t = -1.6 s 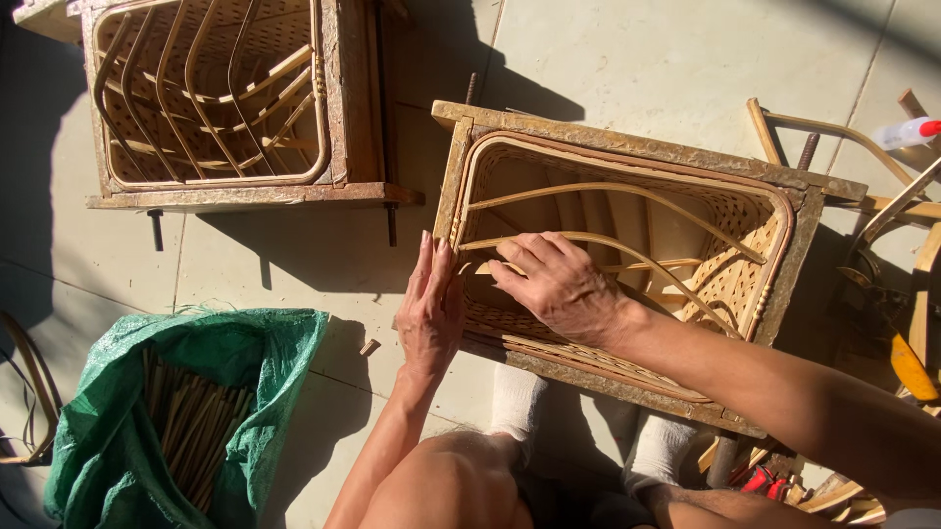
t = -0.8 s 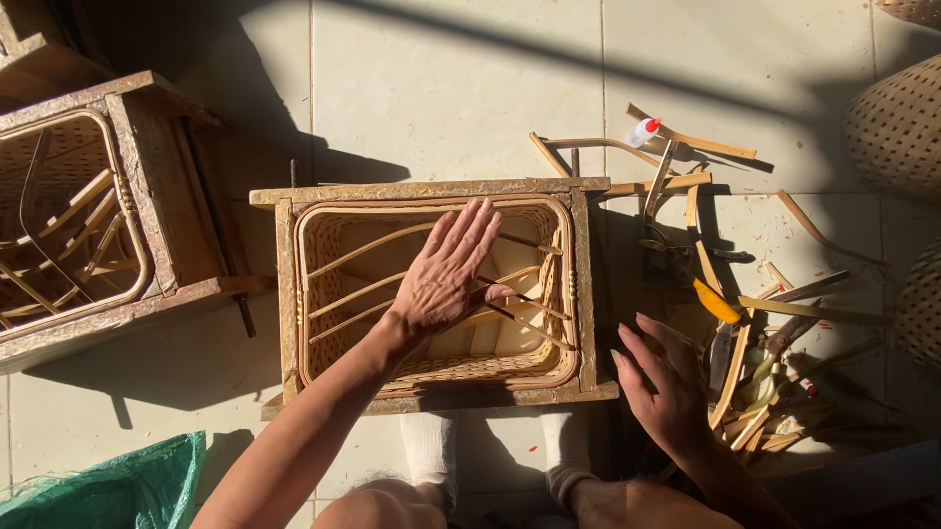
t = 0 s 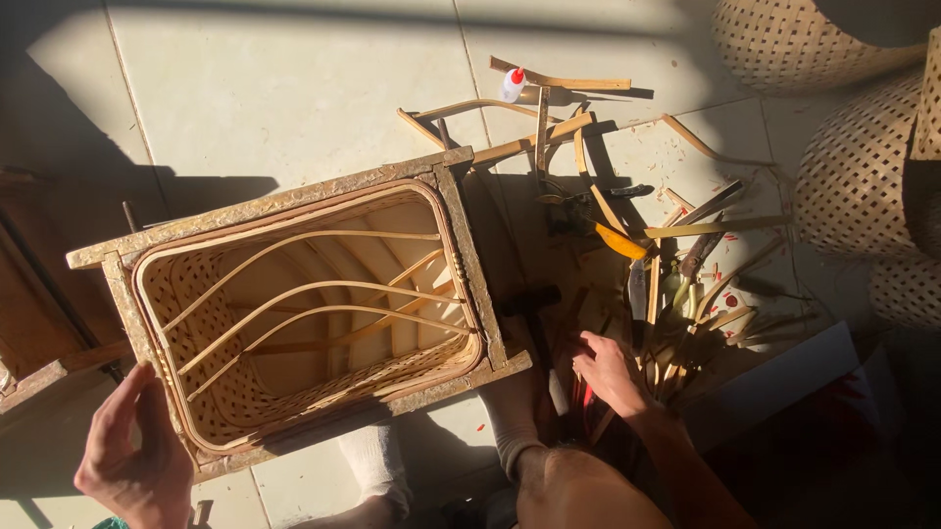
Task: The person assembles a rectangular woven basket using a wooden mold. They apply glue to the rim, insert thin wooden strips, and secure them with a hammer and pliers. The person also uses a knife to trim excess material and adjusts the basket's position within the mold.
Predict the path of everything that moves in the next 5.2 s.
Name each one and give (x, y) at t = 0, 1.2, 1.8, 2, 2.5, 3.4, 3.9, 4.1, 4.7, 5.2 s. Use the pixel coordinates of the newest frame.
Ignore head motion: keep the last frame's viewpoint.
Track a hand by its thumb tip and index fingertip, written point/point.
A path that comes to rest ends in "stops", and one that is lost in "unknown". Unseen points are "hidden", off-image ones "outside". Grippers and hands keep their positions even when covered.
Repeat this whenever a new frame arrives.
red-handled pliers: (585, 391) (585, 391) (353, 303) (219, 336) (182, 348) (201, 321) (181, 316) (164, 324) (180, 310) (194, 368)
left hand: (157, 395)/(145, 375) (109, 380)/(108, 367) (155, 378)/(147, 343) (151, 378)/(138, 347) (157, 380)/(142, 350) (133, 359)/(133, 331) (151, 331)/(145, 303) (147, 332)/(143, 303) (132, 340)/(134, 313) (194, 411)/(151, 390)
right hand: (578, 348)/(581, 329) (543, 361)/(550, 330) (392, 338)/(377, 306) (262, 345)/(261, 319) (229, 353)/(247, 338) (260, 344)/(271, 334) (241, 324)/(259, 314) (229, 319)/(251, 311) (224, 328)/(242, 330) (266, 375)/(276, 357)

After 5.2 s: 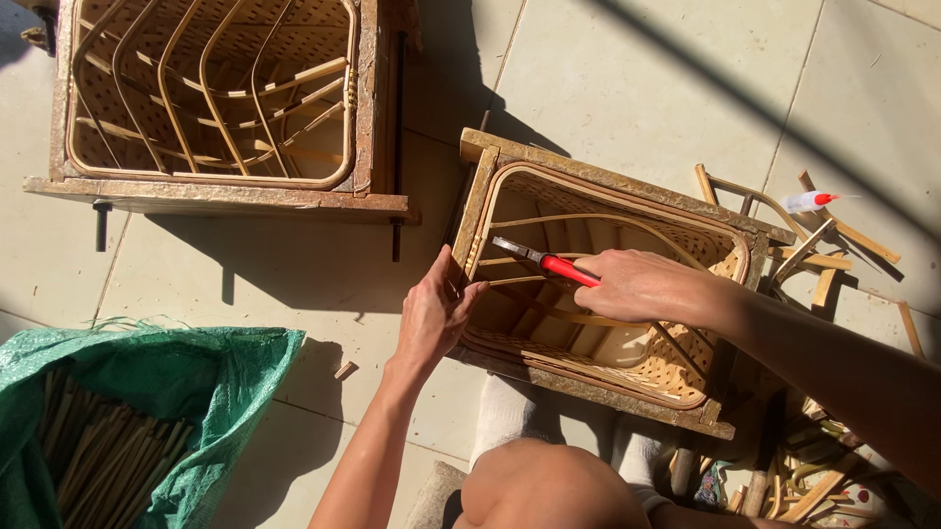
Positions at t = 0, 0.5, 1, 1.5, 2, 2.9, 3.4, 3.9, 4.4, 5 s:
red-handled pliers: (550, 262) (528, 241) (738, 324) (730, 457) (730, 442) (709, 455) (696, 462) stops
hammer with wooden handle: (682, 469) (682, 469) (682, 469) (682, 469) (682, 469) (683, 436) (784, 427) (772, 352) (833, 301) (783, 274)
left hand: (486, 291)/(450, 257) (487, 283)/(450, 238) (434, 346)/(377, 321) (453, 334)/(416, 318) (537, 394)/(534, 340) (555, 371)/(570, 353) (550, 375)/(572, 351) (562, 380)/(572, 355) (702, 251)/(697, 180) (666, 222)/(629, 186)
right hand: (594, 297)/(583, 291) (558, 270)/(571, 282) (746, 358)/(748, 364) (716, 459)/(722, 478) (714, 445)/(733, 450) (661, 438)/(677, 419) (761, 461)/(746, 452) (751, 386)/(748, 366) (798, 326)/(784, 310) (765, 303)/(754, 304)

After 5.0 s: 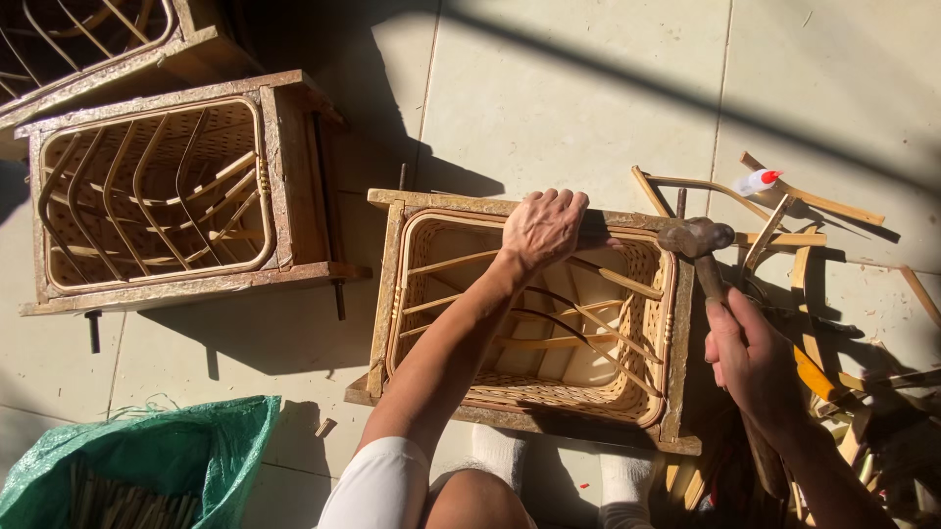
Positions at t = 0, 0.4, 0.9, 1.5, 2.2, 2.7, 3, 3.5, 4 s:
hammer with wooden handle: (712, 285) (743, 441) (787, 434) (441, 204) (691, 252) hidden hidden hidden (676, 395)
left hand: (607, 237)/(568, 204) (606, 233)/(583, 212) (569, 211)/(569, 204) (570, 213)/(560, 199) (497, 230)/(488, 189) (385, 354)/(367, 338) (457, 393)/(442, 340) (485, 408)/(510, 367) (495, 398)/(526, 362)
right hand: (715, 312)/(712, 313) (736, 467)/(754, 447) (779, 456)/(771, 445) (461, 221)/(449, 188) (703, 295)/(686, 269) (695, 453)/(709, 446) (691, 447)/(703, 441) (677, 456)/(693, 440) (664, 434)/(679, 416)

